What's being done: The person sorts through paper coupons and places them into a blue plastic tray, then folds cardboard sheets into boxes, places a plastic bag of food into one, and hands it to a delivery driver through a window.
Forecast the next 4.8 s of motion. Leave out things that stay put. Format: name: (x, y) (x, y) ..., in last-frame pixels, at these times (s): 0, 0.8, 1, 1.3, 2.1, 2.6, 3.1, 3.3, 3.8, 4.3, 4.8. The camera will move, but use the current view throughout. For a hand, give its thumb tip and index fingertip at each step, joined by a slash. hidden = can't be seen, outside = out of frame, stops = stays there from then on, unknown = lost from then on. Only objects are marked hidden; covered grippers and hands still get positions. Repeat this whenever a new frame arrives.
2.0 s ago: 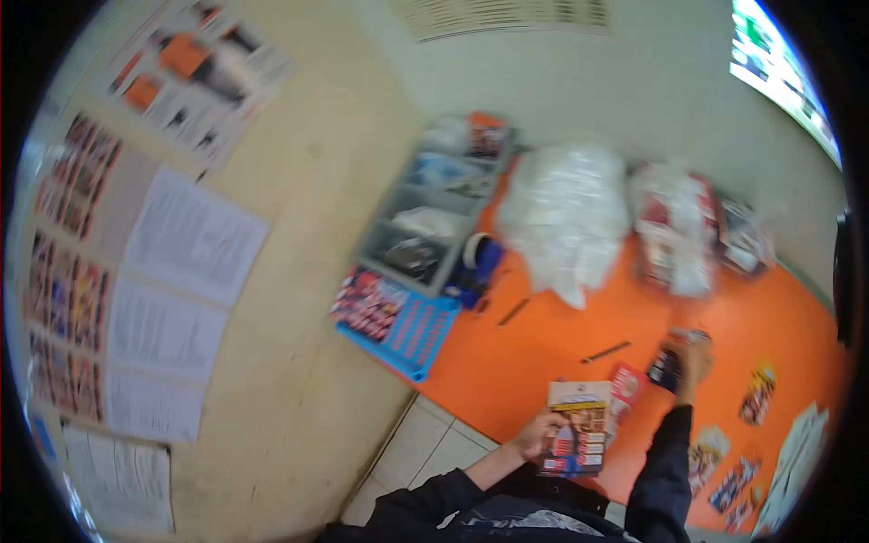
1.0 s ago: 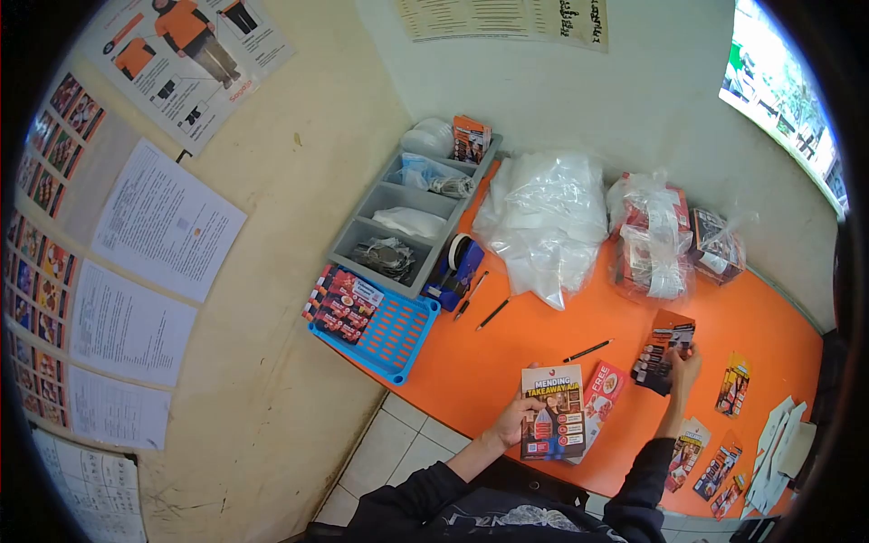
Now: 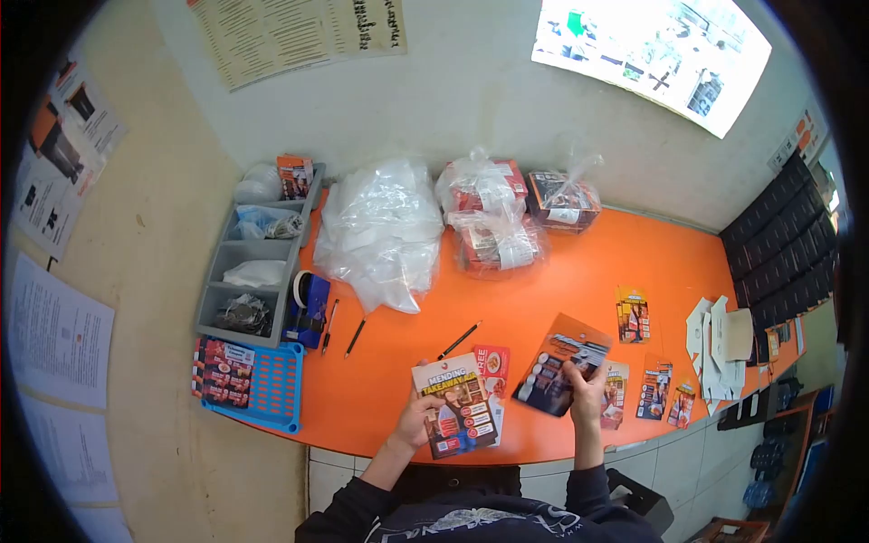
orange and black coupon stack: (561, 365) (581, 432) (607, 427) (623, 418) (613, 442) (619, 447) (616, 448) (608, 458) (536, 497) (366, 534) (369, 429)
yellow coupon stack: (633, 315) (633, 315) (633, 315) (629, 315) (618, 315) (610, 309) (611, 296) (598, 299) (545, 437) (368, 487) hidden
left hand: (442, 406)/(431, 361) (549, 417)/(533, 394) (578, 416)/(569, 401) (593, 418)/(583, 404) (591, 434)/(582, 419) (598, 434)/(590, 419) (593, 436)/(585, 421) (585, 444)/(577, 428) (520, 482)/(515, 463) (367, 511)/(348, 497) (365, 423)/(357, 414)
right hand: (561, 367)/(571, 355) (564, 433)/(576, 401) (617, 379)/(622, 371) (618, 316)/(647, 305) (607, 322)/(636, 308) (599, 322)/(623, 301) (615, 306)/(624, 299) (605, 309)/(609, 302) (555, 451)/(550, 427) (397, 514)/(392, 494) (388, 424)/(390, 416)

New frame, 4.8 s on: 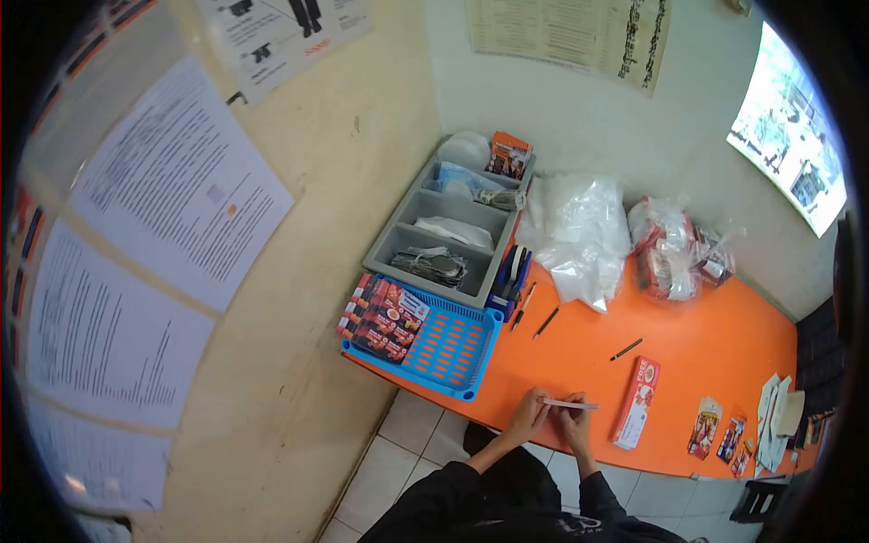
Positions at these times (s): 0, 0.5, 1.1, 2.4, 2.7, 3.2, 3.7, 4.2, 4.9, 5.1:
orange and black coupon stack: (566, 406) (464, 352) (411, 321) (423, 329) stops
beige and red coupon stack: (705, 428) (705, 428) (705, 428) (704, 424) (695, 423) (691, 420) (689, 419) (721, 416) (727, 415) (709, 422)
left hand: (549, 402)/(545, 393) (458, 360)/(444, 332) (393, 342)/(391, 322) (564, 383)/(551, 355) (687, 446)/(688, 422) (687, 442)/(690, 413) (681, 443)/(691, 412) (673, 425)/(668, 402) (729, 406)/(731, 397) (714, 418)/(716, 411)
right hand: (562, 408)/(568, 401) (475, 376)/(482, 350) (427, 348)/(454, 323) (699, 428)/(722, 430) (697, 424)/(718, 424) (699, 421)/(711, 423) (698, 416)/(707, 419) (729, 412)/(731, 402) (727, 419)/(733, 412) (709, 431)/(714, 424)

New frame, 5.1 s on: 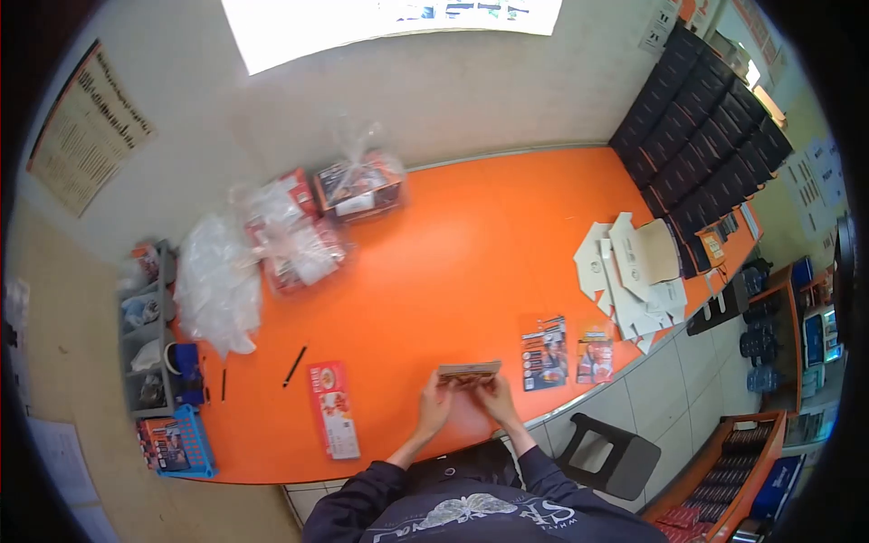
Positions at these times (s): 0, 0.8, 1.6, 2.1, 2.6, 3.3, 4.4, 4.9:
beige and red coupon stack: (468, 375) (526, 376) (498, 374) hidden hidden hidden hidden hidden
navy and orange coupon stack: (543, 353) (531, 356) (531, 364) (550, 387) (521, 375) (557, 372) (553, 366) (546, 372)
orange and red coupon stack: (595, 354) (595, 354) (595, 354) (595, 354) (595, 354) (590, 345) (575, 332) (572, 340)
left hand: (452, 381)/(451, 372) (477, 401)/(469, 375) (462, 388)/(450, 374) (519, 388)/(517, 366) (515, 380)/(507, 374) (551, 372)/(544, 354) (550, 368)/(543, 354) (541, 373)/(535, 357)
right hand: (475, 386)/(478, 374) (525, 355)/(556, 318) (527, 352)/(524, 326) (556, 377)/(542, 347) (538, 370)/(536, 359) (588, 348)/(614, 339) (579, 340)/(588, 335) (571, 346)/(596, 329)

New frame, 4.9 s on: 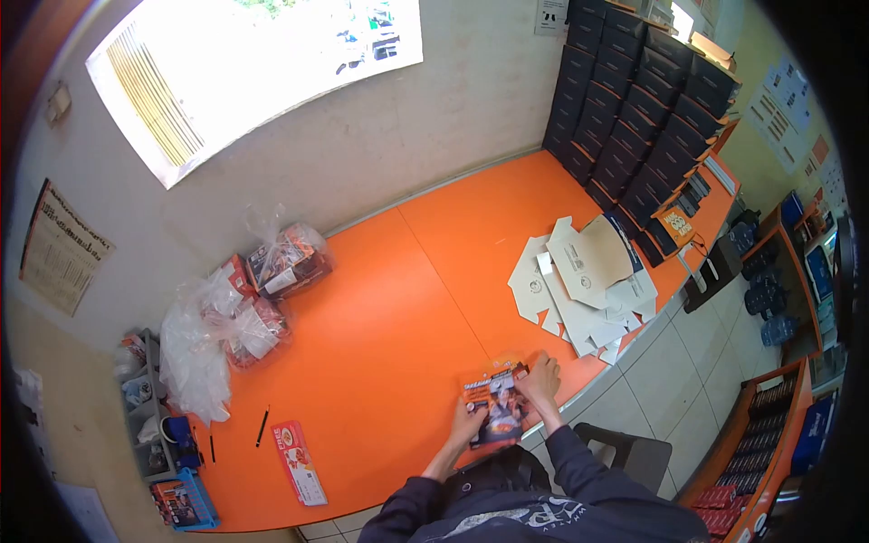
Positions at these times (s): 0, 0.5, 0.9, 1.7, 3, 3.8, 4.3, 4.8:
navy and orange coupon stack: (493, 407) (434, 433) (431, 436) (410, 433) (410, 433) (410, 433) hidden hidden
orange and red coupon stack: (513, 371) (505, 390) (506, 391) (511, 389) (478, 385) (456, 409) (407, 434) (408, 435)
left hand: (485, 409)/(477, 394) (427, 437)/(420, 421) (423, 440)/(416, 428) (513, 415)/(480, 386) (444, 421)/(420, 402) (373, 439)/(364, 425) (398, 455)/(376, 434) (403, 462)/(372, 434)
right hand: (514, 377)/(541, 354) (492, 389)/(529, 362) (489, 390)/(525, 360) (510, 386)/(506, 351) (494, 395)/(488, 375) (458, 415)/(466, 393) (421, 434)/(438, 413) (409, 429)/(440, 420)

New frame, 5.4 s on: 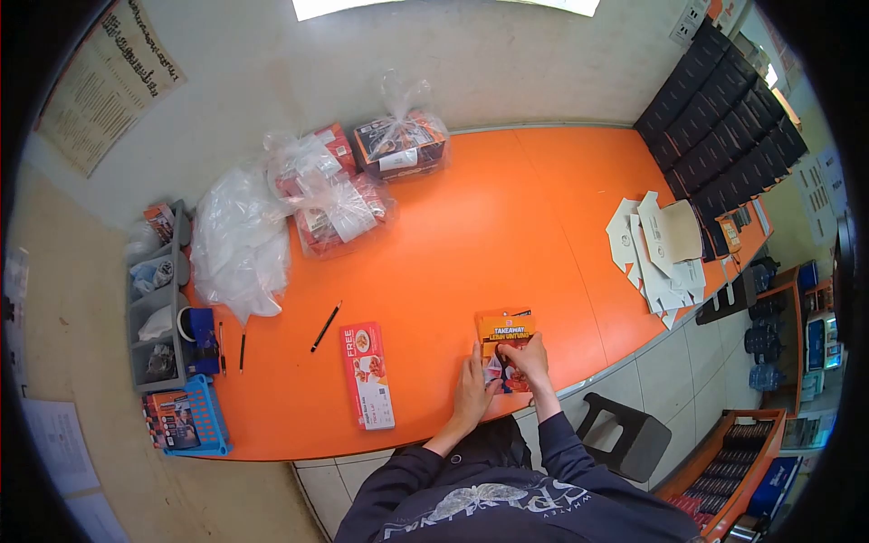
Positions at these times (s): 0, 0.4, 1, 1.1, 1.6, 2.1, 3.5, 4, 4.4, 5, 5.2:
orange and black coupon stack: (176, 419) (176, 419) (176, 419) (176, 419) (176, 419) (176, 419) (176, 419) (176, 419) (176, 419) (167, 413) (157, 418)
orange and red coupon stack: (506, 349) (513, 329) (510, 356) (494, 351) (357, 394) (258, 410) (176, 423) (172, 424) stops
long red and white FREE voucher stack: (368, 376) (368, 376) (368, 376) (368, 376) (368, 376) (368, 376) (369, 377) (226, 439) (212, 428) (187, 439) (187, 438)
left hand: (496, 382)/(472, 344) (463, 359)/(434, 338) (494, 362)/(488, 357) (483, 364)/(477, 359) (336, 400)/(327, 391) (247, 415)/(242, 408) (177, 426)/(160, 413) (176, 428)/(155, 414) (174, 430)/(154, 413) (172, 432)/(158, 417) (163, 446)/(151, 433)
right hand: (504, 347)/(523, 336) (521, 339)/(524, 323) (515, 358)/(520, 350) (505, 361)/(510, 354) (365, 396)/(367, 383) (262, 411)/(259, 402) (357, 375)/(382, 352) (221, 438)/(226, 419) (203, 424)/(213, 401) (193, 428)/(192, 413) (217, 427)/(223, 413)

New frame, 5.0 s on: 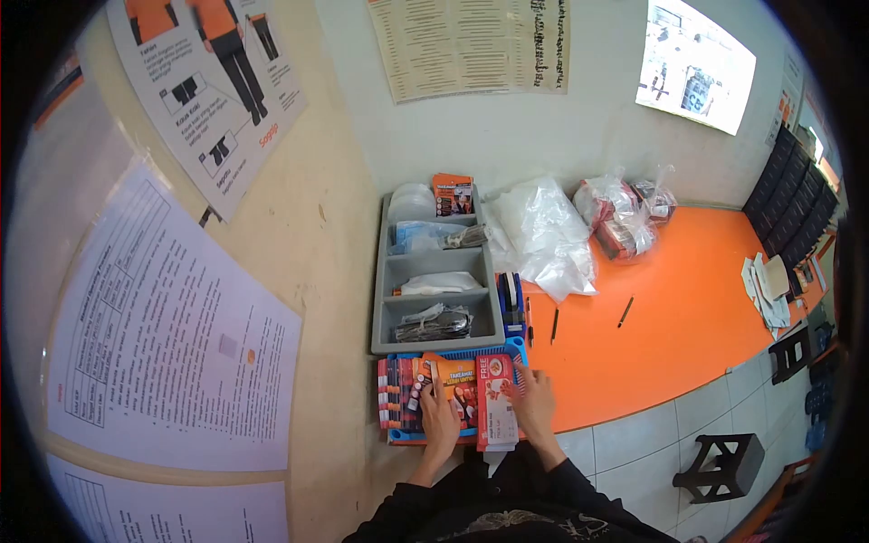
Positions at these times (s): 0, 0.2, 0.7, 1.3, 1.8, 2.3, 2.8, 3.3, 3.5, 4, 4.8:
left hand: (453, 401)/(438, 379) (442, 415)/(430, 396) (435, 410)/(415, 392) (448, 423)/(433, 406) (447, 399)/(430, 376) (450, 419)/(437, 390) (445, 431)/(436, 410) (515, 452)/(517, 423) (623, 399)/(626, 370) (762, 259)/(764, 253) (790, 329)/(786, 310)
right hand: (513, 388)/(524, 367) (537, 388)/(543, 375) (529, 382)/(528, 371) (527, 383)/(528, 372) (526, 382)/(527, 370) (525, 389)/(526, 380) (525, 389)/(525, 383) (554, 393)/(564, 380) (601, 379)/(607, 367) (770, 332)/(766, 331) (789, 365)/(785, 360)

